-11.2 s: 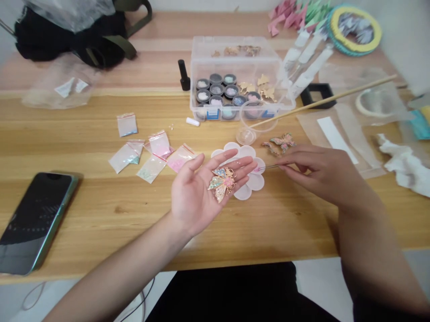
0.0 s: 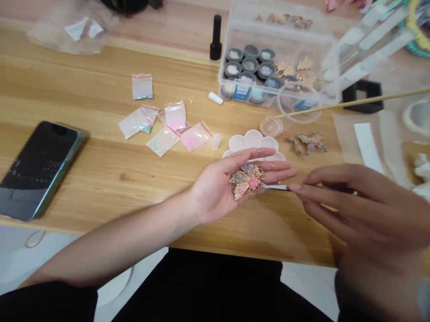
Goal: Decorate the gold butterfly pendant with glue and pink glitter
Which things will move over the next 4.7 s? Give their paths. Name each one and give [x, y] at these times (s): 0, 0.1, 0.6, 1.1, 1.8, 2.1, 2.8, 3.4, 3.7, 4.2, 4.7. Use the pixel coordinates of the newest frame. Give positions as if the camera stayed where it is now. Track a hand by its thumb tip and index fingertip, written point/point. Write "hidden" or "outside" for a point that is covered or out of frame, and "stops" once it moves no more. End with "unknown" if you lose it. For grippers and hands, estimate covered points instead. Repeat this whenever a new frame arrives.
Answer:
gold butterfly pendant with pink center: [247, 182] [246, 181] [247, 181] [241, 174] [236, 168] [238, 170] [236, 167] [237, 171] [246, 183] [251, 188] [251, 189]
metal tweezers: [296, 188] [296, 187] hidden hidden [306, 167] [290, 171] [287, 171] [300, 177] [293, 183] [287, 186] [287, 187]
left hand: [255, 153]/[275, 148] [253, 154]/[275, 150] [256, 154]/[277, 150] [247, 146]/[270, 144] [239, 134]/[257, 142] [238, 136]/[258, 142] [237, 136]/[255, 140] [238, 139]/[258, 140] [248, 148]/[272, 154] [252, 151]/[280, 162] [253, 152]/[282, 164]

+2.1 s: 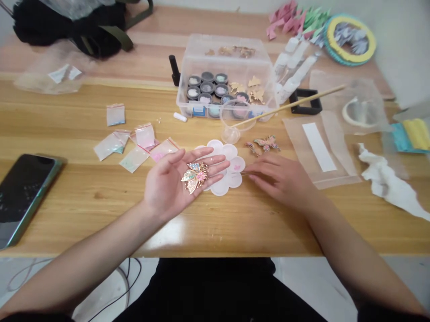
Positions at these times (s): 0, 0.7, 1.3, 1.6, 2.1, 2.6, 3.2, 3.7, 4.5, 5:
gold butterfly pendant with pink center: [196, 176] [193, 174] [198, 177] [206, 186] [207, 191] stops
metal tweezers: [250, 172] [247, 172] [248, 175] [240, 181] [237, 185] [237, 186] stops
left hand: [191, 148]/[211, 151] [189, 148]/[207, 149] [192, 150]/[215, 148] [200, 156]/[225, 159] [202, 158]/[227, 165] stops
right hand: [251, 174]/[243, 173] [250, 172]/[244, 173] [253, 175]/[246, 178] [247, 181]/[238, 185] [241, 184]/[231, 187] [243, 187]/[229, 189] [245, 187]/[230, 190] [242, 187]/[232, 187] [244, 186]/[236, 187] [245, 188]/[237, 189]

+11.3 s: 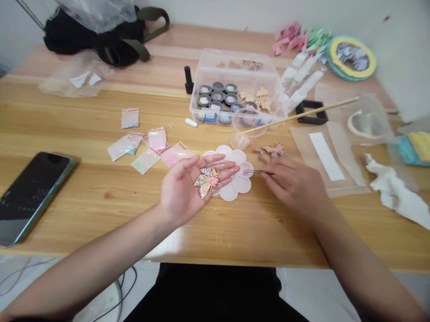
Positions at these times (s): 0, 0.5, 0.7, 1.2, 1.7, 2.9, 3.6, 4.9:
gold butterfly pendant with pink center: [207, 181] [207, 181] [207, 180] [207, 181] [208, 182] [217, 190] stops
metal tweezers: [262, 172] [263, 169] [264, 170] [265, 169] [266, 175] [252, 188] stops
left hand: [204, 156]/[223, 157] [204, 155]/[222, 158] [204, 154]/[224, 158] [204, 154]/[223, 157] [204, 155]/[225, 158] [213, 159]/[241, 162] stops
right hand: [266, 171]/[259, 172] [268, 169]/[260, 168] [268, 169]/[262, 169] [269, 169]/[262, 170] [268, 176]/[264, 179] [255, 193]/[245, 193] [256, 192]/[248, 193] [255, 192]/[249, 191]

